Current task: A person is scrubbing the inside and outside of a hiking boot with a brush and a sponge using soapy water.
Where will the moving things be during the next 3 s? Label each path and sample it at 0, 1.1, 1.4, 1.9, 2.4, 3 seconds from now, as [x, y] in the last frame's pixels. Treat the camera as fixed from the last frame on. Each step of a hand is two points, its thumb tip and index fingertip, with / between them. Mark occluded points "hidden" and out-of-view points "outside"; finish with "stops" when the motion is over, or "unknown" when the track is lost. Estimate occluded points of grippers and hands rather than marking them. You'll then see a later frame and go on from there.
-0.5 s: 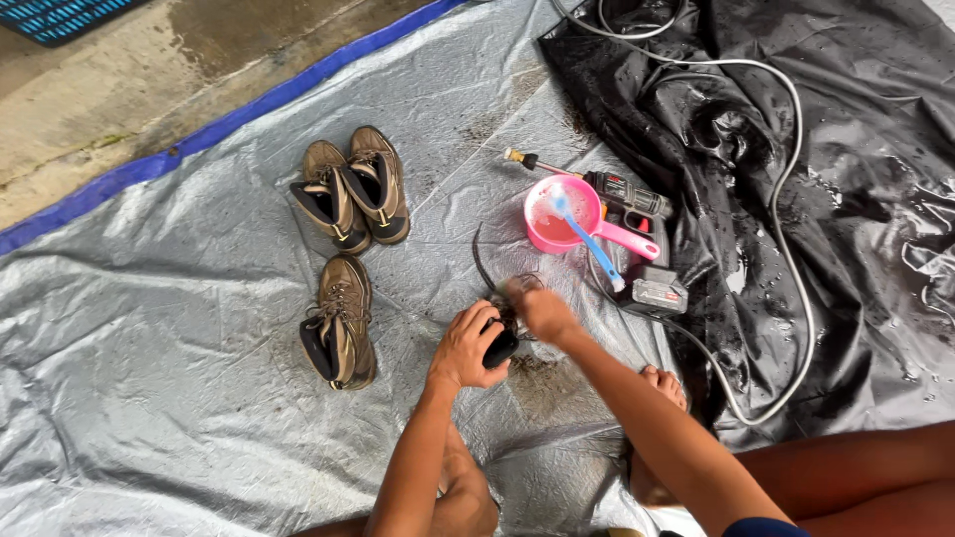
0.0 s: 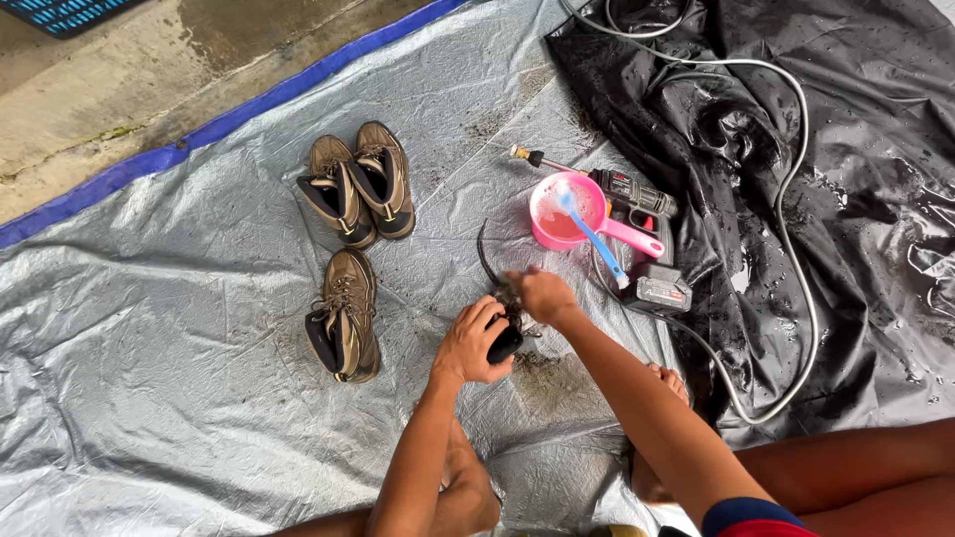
small green sponge: [513, 280] [519, 288] [540, 294] [538, 310] [542, 334] [535, 318]
right hand: [521, 295]/[504, 279] [525, 308]/[520, 285] [541, 312]/[533, 282] [538, 333]/[538, 302] [538, 342]/[547, 319] [527, 339]/[534, 310]

